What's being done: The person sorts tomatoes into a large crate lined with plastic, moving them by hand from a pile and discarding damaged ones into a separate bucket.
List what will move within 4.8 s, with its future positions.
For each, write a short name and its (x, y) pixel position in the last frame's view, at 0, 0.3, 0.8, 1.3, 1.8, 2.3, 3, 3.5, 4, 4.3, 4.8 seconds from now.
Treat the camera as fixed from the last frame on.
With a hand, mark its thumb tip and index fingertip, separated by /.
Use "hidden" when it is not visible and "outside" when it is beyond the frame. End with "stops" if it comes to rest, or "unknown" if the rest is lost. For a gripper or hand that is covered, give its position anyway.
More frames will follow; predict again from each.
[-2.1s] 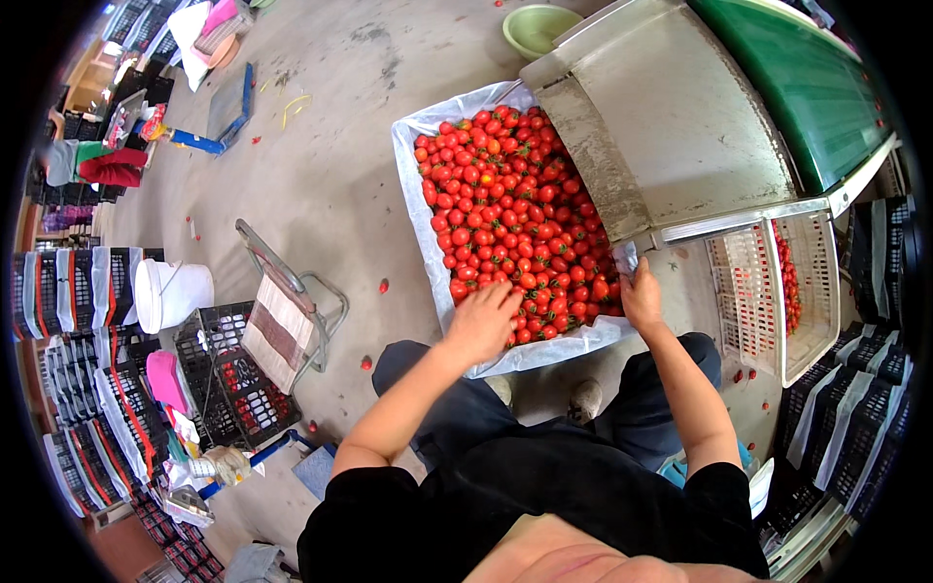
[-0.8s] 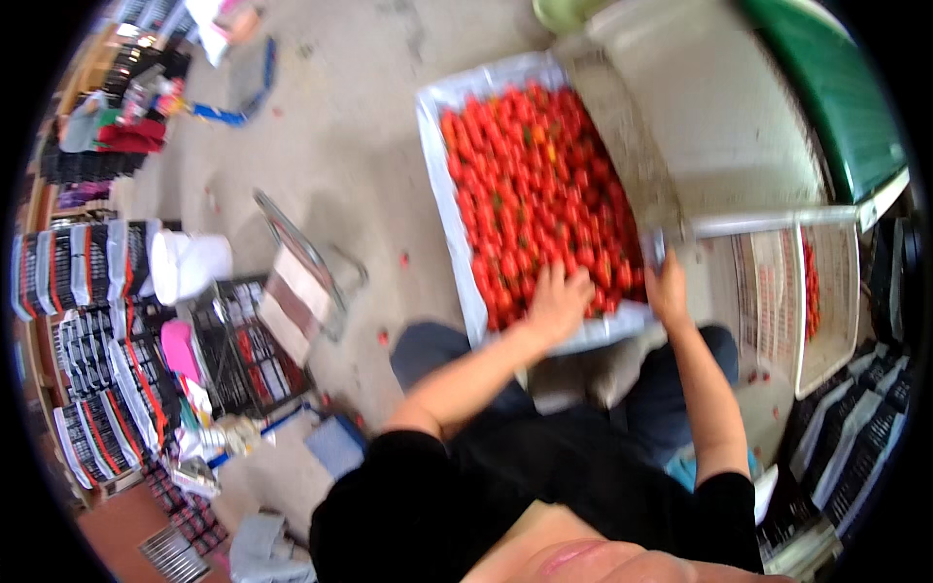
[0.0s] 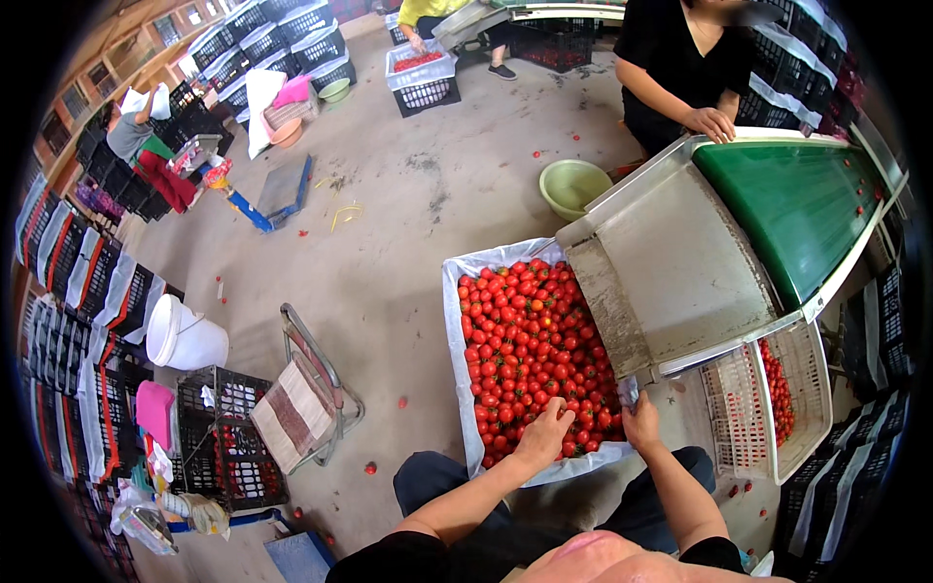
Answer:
left hand: (563, 429)/(570, 417) (579, 442)/(580, 433) (585, 453)/(593, 433) (583, 444)/(590, 425) (590, 458)/(598, 448) (547, 426)/(560, 392) (489, 342)/(488, 319) (532, 351)/(531, 317) (494, 448)/(517, 429) (457, 353)/(441, 339) (465, 351)/(446, 347)

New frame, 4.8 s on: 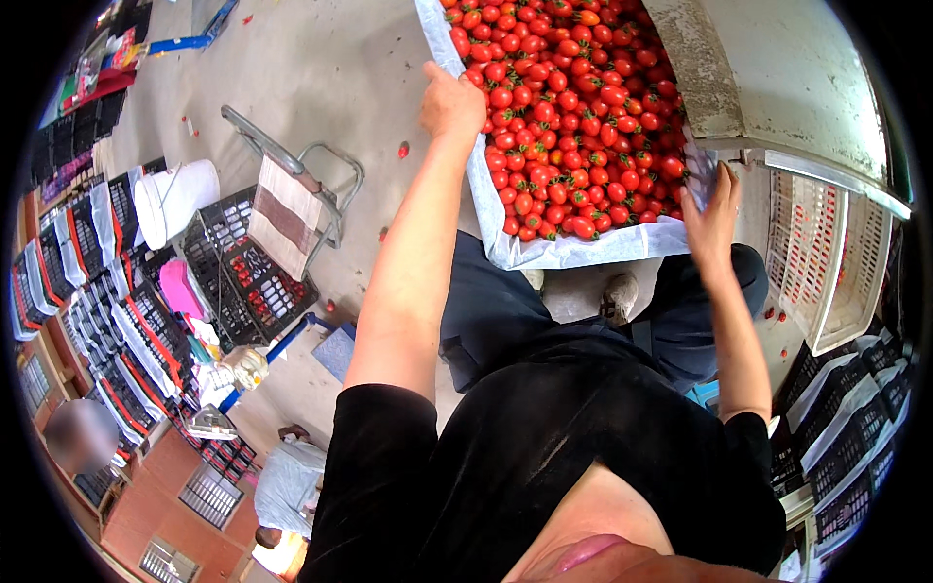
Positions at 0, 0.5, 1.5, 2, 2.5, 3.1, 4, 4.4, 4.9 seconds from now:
plastic-lined crate of tomatoes: (563, 105) (565, 101) (560, 96) (555, 96) (561, 91) (564, 92) (543, 87) (552, 89) (555, 86)
left hand: (464, 77)/(437, 76) (460, 79)/(435, 79) (455, 83)/(428, 84) (463, 80)/(437, 80) (466, 80)/(443, 80) (463, 88)/(440, 84) (440, 76)/(415, 79) (450, 77)/(428, 75) (453, 77)/(432, 73)
right hand: (688, 186)/(711, 165) (521, 217)/(521, 211) (732, 184)/(719, 166) outside (620, 136)/(616, 126) outside (634, 210)/(636, 176) (528, 23)/outside (586, 213)/(582, 174)

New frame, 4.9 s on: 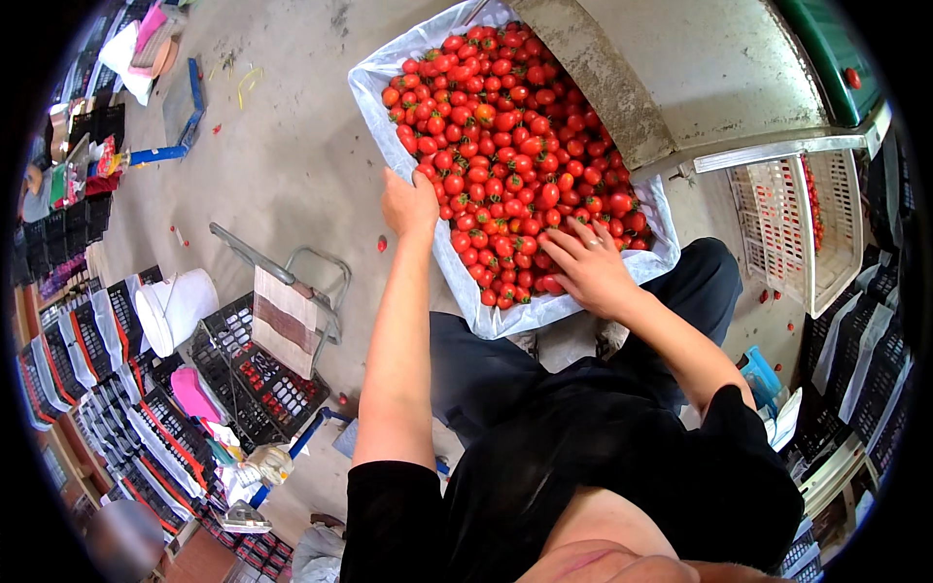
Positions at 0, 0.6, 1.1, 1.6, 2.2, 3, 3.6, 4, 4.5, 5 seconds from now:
left hand: (419, 171)/(399, 171) (509, 171)/(500, 131) (594, 257)/(615, 236) (515, 262)/(523, 239) (453, 198)/(412, 155) (461, 194)/(430, 171) (460, 192)/(429, 170) (461, 191)/(432, 177) (459, 193)/(436, 183) (452, 191)/(437, 182)
right hand: (560, 273)/(548, 239) (643, 202)/(656, 198) (643, 203)/(655, 200) (643, 204)/(656, 200) (641, 205)/(653, 203) (636, 205)/(648, 202) (634, 208)/(645, 203) (629, 213)/(647, 204) stops

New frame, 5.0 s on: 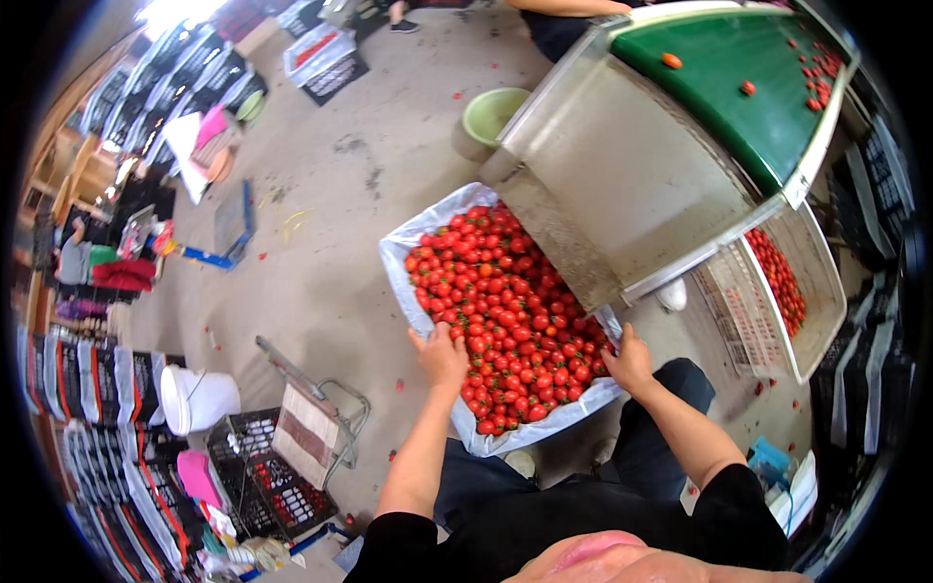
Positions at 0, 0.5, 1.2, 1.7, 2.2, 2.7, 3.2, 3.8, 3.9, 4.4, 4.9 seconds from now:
left hand: (459, 339)/(447, 331) (472, 336)/(445, 312) (497, 306)/(487, 276) (516, 243)/(513, 221) (456, 288)/(448, 262) (446, 316)/(444, 305) (471, 332)/(486, 306) (458, 339)/(447, 310) (462, 339)/(449, 308) (461, 342)/(447, 315) (461, 342)/(446, 316)

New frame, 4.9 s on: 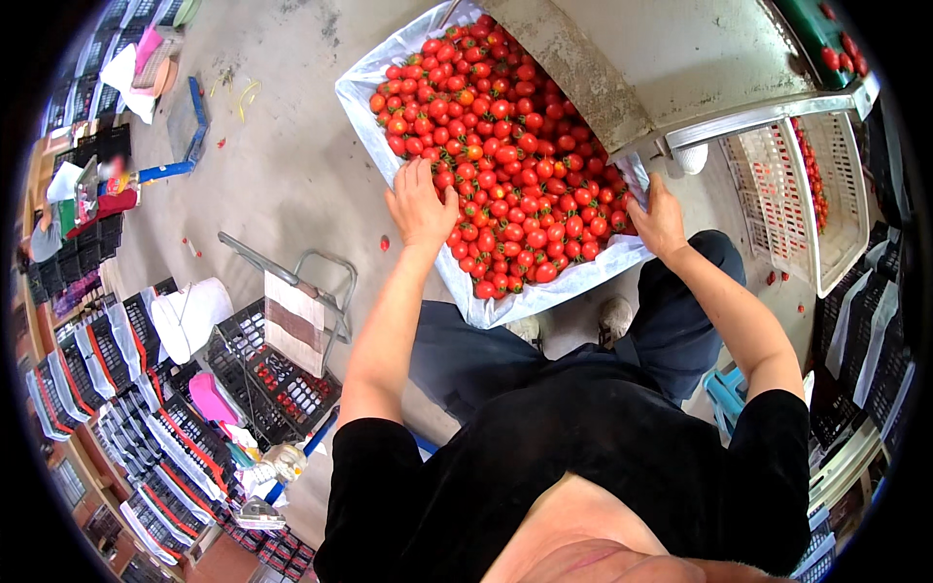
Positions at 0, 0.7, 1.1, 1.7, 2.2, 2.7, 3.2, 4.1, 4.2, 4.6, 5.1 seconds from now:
left hand: (448, 188)/(428, 159) (453, 187)/(436, 167) (453, 185)/(440, 175) (454, 178)/(439, 178) (458, 184)/(441, 177) (461, 186)/(442, 177) (459, 188)/(440, 174) (463, 181)/(444, 167) (462, 179)/(444, 169) (459, 177)/(443, 164) (456, 187)/(436, 164)

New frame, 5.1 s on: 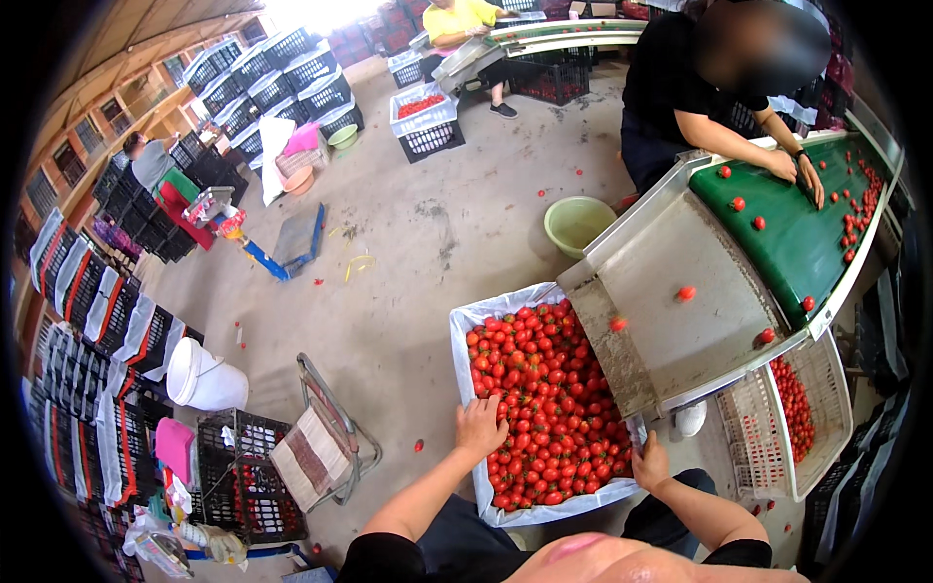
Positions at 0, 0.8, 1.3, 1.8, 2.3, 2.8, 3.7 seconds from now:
left hand: (503, 421)/(495, 399) (543, 416)/(543, 386) (588, 404)/(585, 374) (510, 373)/(516, 359) (533, 421)/(542, 395) (468, 385)/(448, 365) (480, 380)/(458, 375)

